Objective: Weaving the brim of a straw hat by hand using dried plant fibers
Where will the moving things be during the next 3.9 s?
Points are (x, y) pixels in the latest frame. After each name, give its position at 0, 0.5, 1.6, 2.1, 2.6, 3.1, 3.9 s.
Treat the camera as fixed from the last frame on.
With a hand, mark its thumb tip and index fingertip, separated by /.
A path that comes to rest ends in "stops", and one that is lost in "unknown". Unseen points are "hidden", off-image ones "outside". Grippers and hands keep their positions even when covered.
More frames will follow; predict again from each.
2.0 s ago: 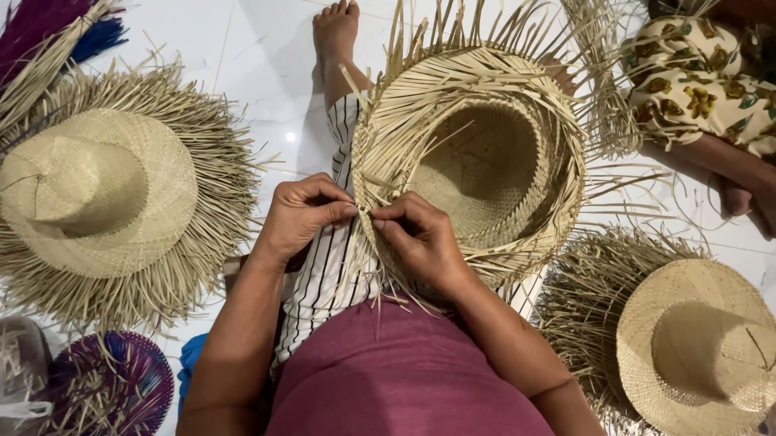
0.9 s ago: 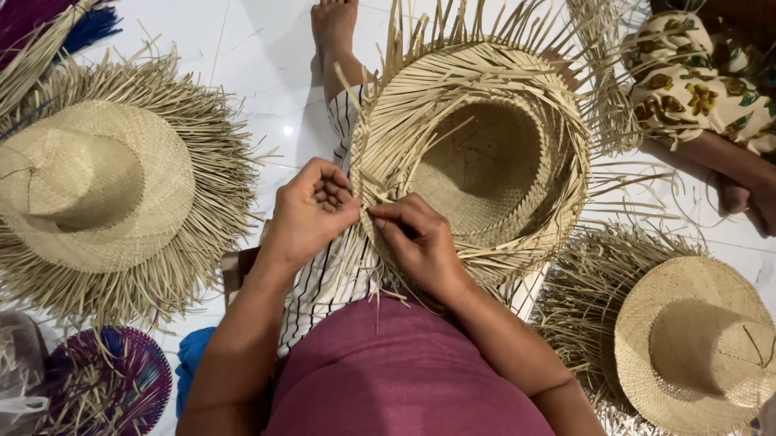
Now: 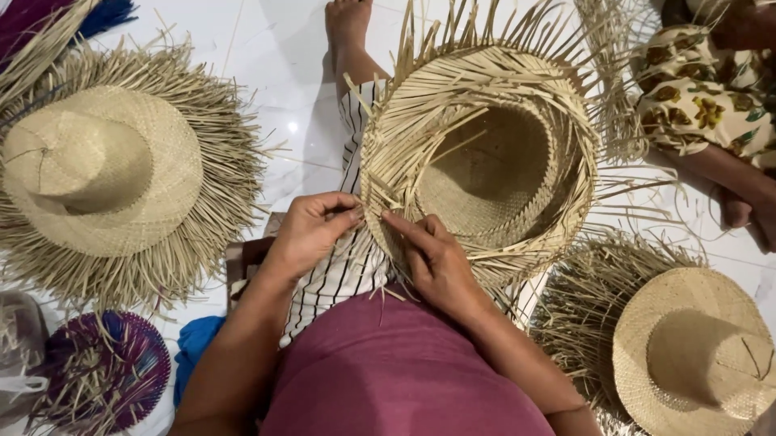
left hand: (359, 217)/(364, 210) (369, 198)/(368, 201) (368, 201)/(363, 193) (372, 203)/(371, 200) (366, 216)/(370, 205) (365, 221)/(370, 206) (349, 205)/(363, 201)
right hand: (412, 245)/(387, 217) (429, 261)/(407, 236) (403, 235)/(385, 217) (400, 233)/(387, 218) (396, 234)/(383, 220) (393, 235)/(385, 224) (384, 225)/(377, 216)

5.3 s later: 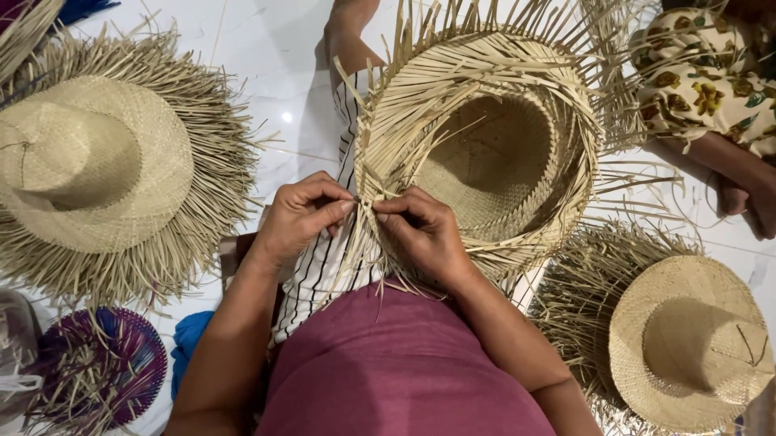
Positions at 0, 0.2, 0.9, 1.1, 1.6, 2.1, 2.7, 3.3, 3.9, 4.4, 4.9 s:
left hand: (352, 205)/(352, 199) (350, 202)/(352, 197) (354, 203)/(352, 198) (357, 207)/(351, 200) (328, 196)/(312, 180) (366, 201)/(363, 207) (356, 197)/(353, 188) (357, 199)/(355, 188) (355, 207)/(362, 198) (359, 218)/(370, 205) (353, 210)/(362, 206)
right hand: (379, 218)/(375, 208) (379, 218)/(375, 208) (379, 219)/(376, 210) (379, 220)/(376, 211) (389, 224)/(376, 208) (394, 229)/(376, 205) (435, 254)/(416, 237) (398, 234)/(377, 212) (394, 232)/(375, 213) (388, 231)/(378, 223) (388, 225)/(378, 217)

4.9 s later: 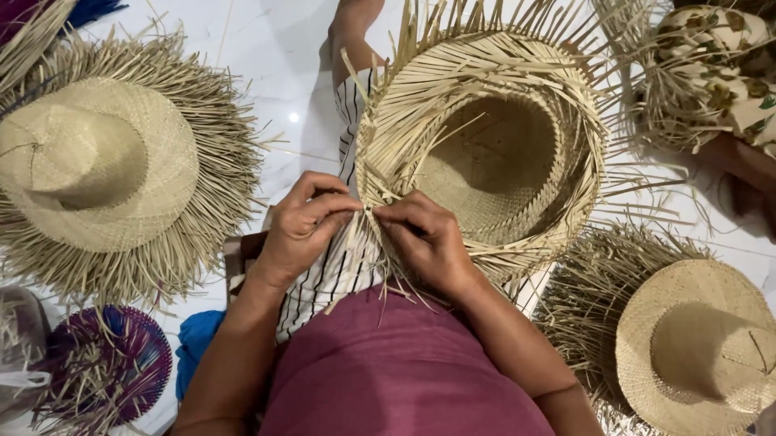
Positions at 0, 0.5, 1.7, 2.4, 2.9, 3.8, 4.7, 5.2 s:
left hand: (351, 208)/(361, 203) (325, 197)/(333, 190) (355, 207)/(350, 201) (348, 213)/(335, 177) (374, 201)/(369, 209) (347, 222)/(361, 200) (370, 201)/(362, 199) (358, 216)/(361, 202)
right hand: (387, 222)/(377, 215) (383, 223)/(377, 213) (384, 224)/(379, 215) (388, 229)/(377, 215) (390, 226)/(378, 211) (445, 247)/(433, 234) (400, 231)/(382, 215) (393, 233)/(379, 221)

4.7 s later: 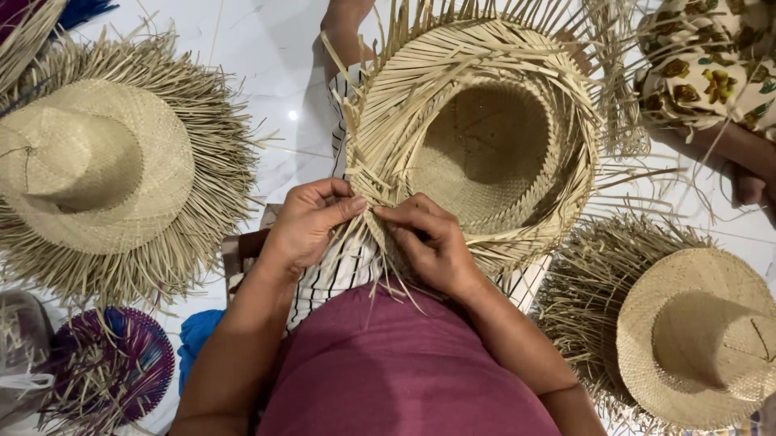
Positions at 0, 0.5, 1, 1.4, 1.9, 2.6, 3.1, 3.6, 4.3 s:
left hand: (365, 198)/(358, 196) (354, 214)/(356, 199) (356, 217)/(356, 203) (354, 264)/(356, 251) (347, 208)/(360, 202) (294, 296)/(285, 266) (341, 216)/(351, 210) (348, 212)/(347, 205) (352, 205)/(352, 200)
right hand: (395, 227)/(377, 211) (388, 229)/(374, 218) (387, 230)/(378, 222) (378, 218)/(373, 212) stops

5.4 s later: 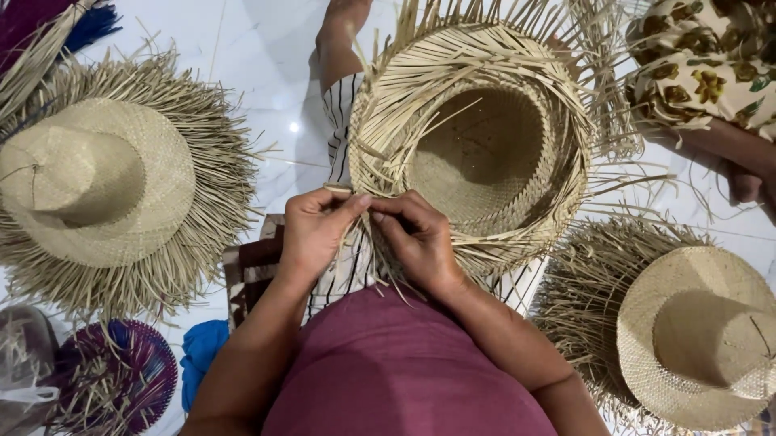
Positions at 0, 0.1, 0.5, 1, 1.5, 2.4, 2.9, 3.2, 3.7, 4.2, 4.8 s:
left hand: (372, 196)/(366, 203) (368, 198)/(362, 203) (360, 191)/(354, 201) (355, 198)/(355, 194) (356, 203)/(350, 192) (350, 213)/(354, 200) (356, 218)/(359, 202) (357, 275)/(353, 281) (347, 213)/(355, 205) (336, 277)/(330, 245) (342, 222)/(350, 214)
right hand: (378, 217)/(370, 203) (381, 219)/(370, 203) (414, 253)/(386, 221) (439, 259)/(425, 240) (395, 233)/(376, 213) (383, 229)/(368, 218) (383, 226)/(374, 219) (379, 221)/(374, 217) stops

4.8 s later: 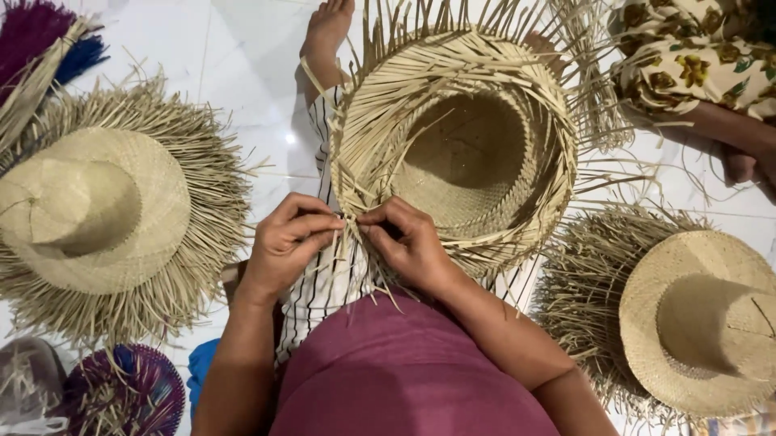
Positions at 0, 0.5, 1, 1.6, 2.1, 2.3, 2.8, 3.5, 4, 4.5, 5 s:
left hand: (332, 229)/(338, 221) (338, 231)/(335, 226) (344, 222)/(341, 218) (342, 210)/(338, 209) (345, 204)/(337, 202) (354, 200)/(333, 191) (318, 194)/(330, 209) (344, 200)/(344, 208) (340, 204)/(342, 201) (338, 194)/(339, 198) (332, 213)/(336, 214)
right hand: (366, 230)/(362, 223) (368, 228)/(362, 223) (367, 229)/(363, 222) (366, 224)/(362, 216) (367, 218)/(362, 210) (368, 222)/(363, 215) (374, 216)/(366, 204) (395, 247)/(367, 219) (423, 277)/(401, 247) stops

